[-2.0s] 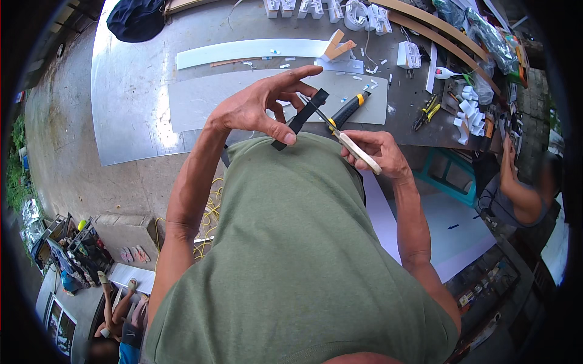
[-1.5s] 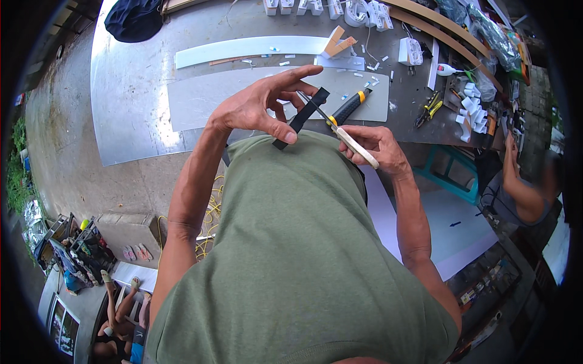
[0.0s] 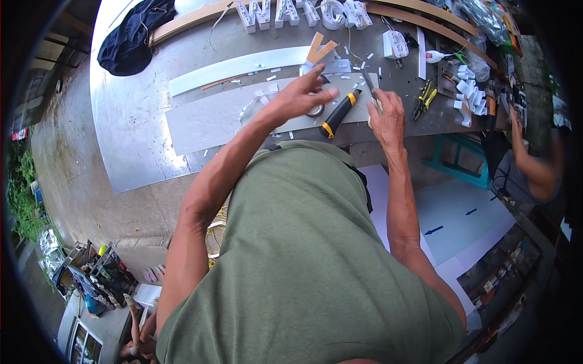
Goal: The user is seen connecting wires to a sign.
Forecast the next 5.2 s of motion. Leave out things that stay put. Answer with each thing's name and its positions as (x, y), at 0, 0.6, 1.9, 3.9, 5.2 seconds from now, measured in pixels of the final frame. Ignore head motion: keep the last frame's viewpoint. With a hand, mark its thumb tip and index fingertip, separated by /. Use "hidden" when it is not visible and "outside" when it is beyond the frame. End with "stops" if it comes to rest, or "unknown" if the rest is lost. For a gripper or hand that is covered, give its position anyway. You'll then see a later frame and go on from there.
short piece of black tape: hidden hidden (273, 103) (278, 105) (280, 115)
wired string of small white LED modules: (256, 104) (256, 104) (262, 122) (265, 131) (274, 131)
left hand: (333, 100)/(321, 67) (299, 119)/(292, 101) (262, 103)/(260, 98) (274, 114)/(272, 107) (277, 120)/(267, 104)
right hand: (369, 108)/(374, 94) (310, 117)/(313, 114) (281, 104)/(277, 101) (286, 106)/(283, 104) (285, 113)/(284, 113)

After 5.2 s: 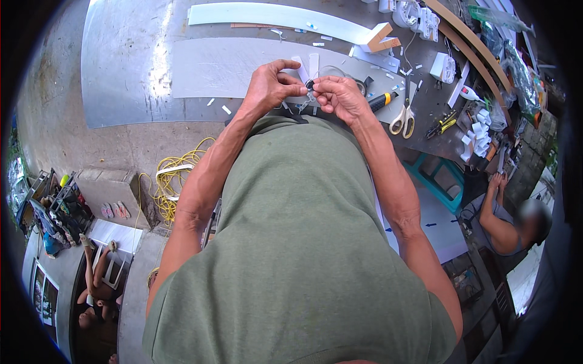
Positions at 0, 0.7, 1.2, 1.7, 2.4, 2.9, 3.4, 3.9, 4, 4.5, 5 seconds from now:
short piece of black tape: (310, 85) (310, 85) (312, 83) (310, 84) (311, 88) (313, 94) (312, 99) (313, 96) stops
left hand: (307, 91)/(298, 67) (305, 92)/(298, 69) (307, 86)/(305, 78) (309, 88)/(302, 87) stops

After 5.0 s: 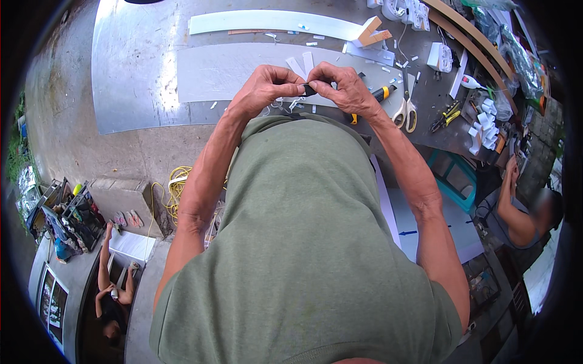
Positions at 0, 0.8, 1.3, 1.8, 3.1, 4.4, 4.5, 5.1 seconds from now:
left hand: (301, 92)/(301, 89) (301, 91)/(299, 92) (302, 92)/(299, 91) (305, 95)/(302, 91) (303, 86)/(303, 91) (312, 93)/(310, 94) (310, 92)/(308, 95) (310, 105)/(305, 98)
right hand: (312, 85)/(312, 82) (312, 88)/(304, 74) (313, 90)/(307, 83) (309, 95)/(308, 91) (319, 96)/(311, 84) (320, 97)/(325, 86) (320, 97)/(324, 80) (318, 97)/(316, 91)

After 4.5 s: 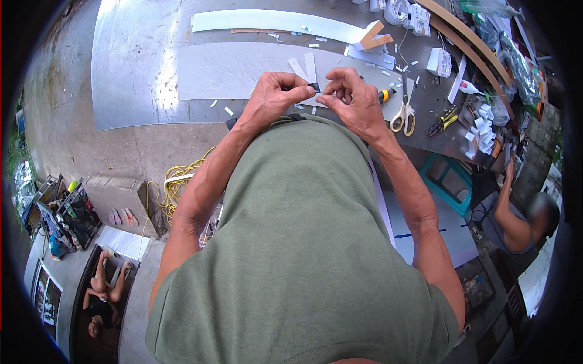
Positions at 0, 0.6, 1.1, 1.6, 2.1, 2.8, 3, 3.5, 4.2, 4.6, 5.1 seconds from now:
short piece of black tape: (314, 87) (310, 91) (310, 92) (311, 98) (312, 104) (309, 100) (309, 100) (309, 100) (309, 101) (311, 107) (318, 99)
wired string of small white LED modules: (299, 106) hidden hidden hidden (288, 96) (290, 106) (290, 107) (288, 109) (286, 100) (289, 105) (288, 97)
left hand: (312, 93)/(309, 96) (311, 106)/(305, 99) (308, 102)/(303, 98) (308, 101)/(309, 90) (309, 103)/(306, 99) (300, 96)/(302, 96) (300, 95)/(303, 96) (301, 96)/(303, 97) (303, 104)/(308, 96) (302, 109)/(310, 104) (312, 104)/(308, 102)
right hand: (321, 98)/(325, 82) (319, 98)/(317, 92) (320, 98)/(317, 92) (318, 99)/(322, 95) (317, 105)/(317, 94) (316, 104)/(309, 90) (315, 105)/(312, 92) (314, 105)/(312, 94) (316, 103)/(316, 98) (315, 106)/(316, 104) (317, 107)/(322, 95)

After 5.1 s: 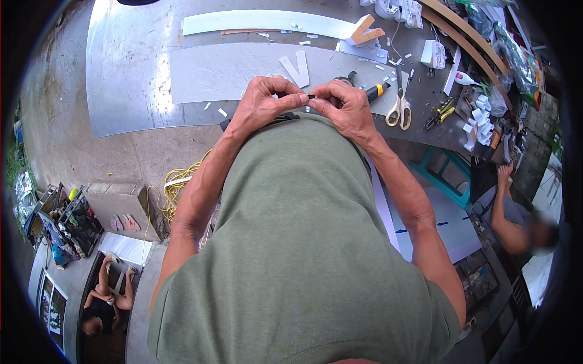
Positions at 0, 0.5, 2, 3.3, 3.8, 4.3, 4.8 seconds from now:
short piece of black tape: (311, 96) (305, 90) (309, 95) (307, 104) stops
wired string of small white LED modules: (281, 96) (304, 99) (282, 96) (284, 111) (285, 113) (285, 116) (292, 114)
right hand: (310, 104)/(315, 93) (313, 99)/(311, 92) (314, 101)/(314, 89) (312, 102)/(311, 95) (313, 109)/(308, 96) stops

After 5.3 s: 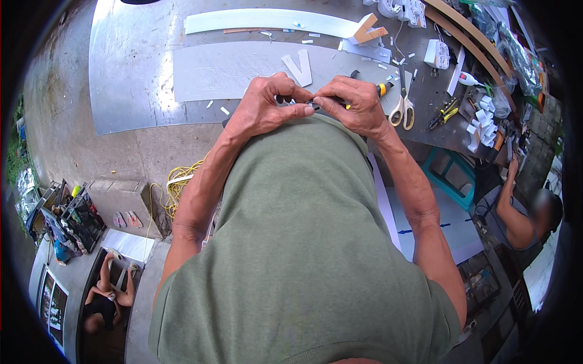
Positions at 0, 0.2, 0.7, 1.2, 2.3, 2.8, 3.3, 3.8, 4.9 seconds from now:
short piece of black tape: (314, 106) (313, 106) (311, 105) (310, 106) hidden hidden (308, 72) hidden hidden
wired string of small white LED modules: (285, 102) (286, 100) (292, 113) (287, 103) (289, 106) (287, 100) (281, 80) (263, 67) (247, 71)
left hand: (311, 111)/(311, 100) (313, 110)/(311, 98) (307, 105)/(305, 101) (308, 104)/(307, 97) (309, 105)/(314, 96) (307, 100)/(311, 93) (273, 85)/(280, 72) (246, 72)/(240, 45) (221, 68)/(224, 60)
right hand: (319, 103)/(319, 98) (319, 104)/(320, 98) (317, 105)/(315, 99) (314, 102)/(317, 104) (317, 98)/(317, 104) (315, 94)/(314, 101) (319, 71)/(314, 64) (318, 43)/(314, 31) (278, 63)/(275, 60)

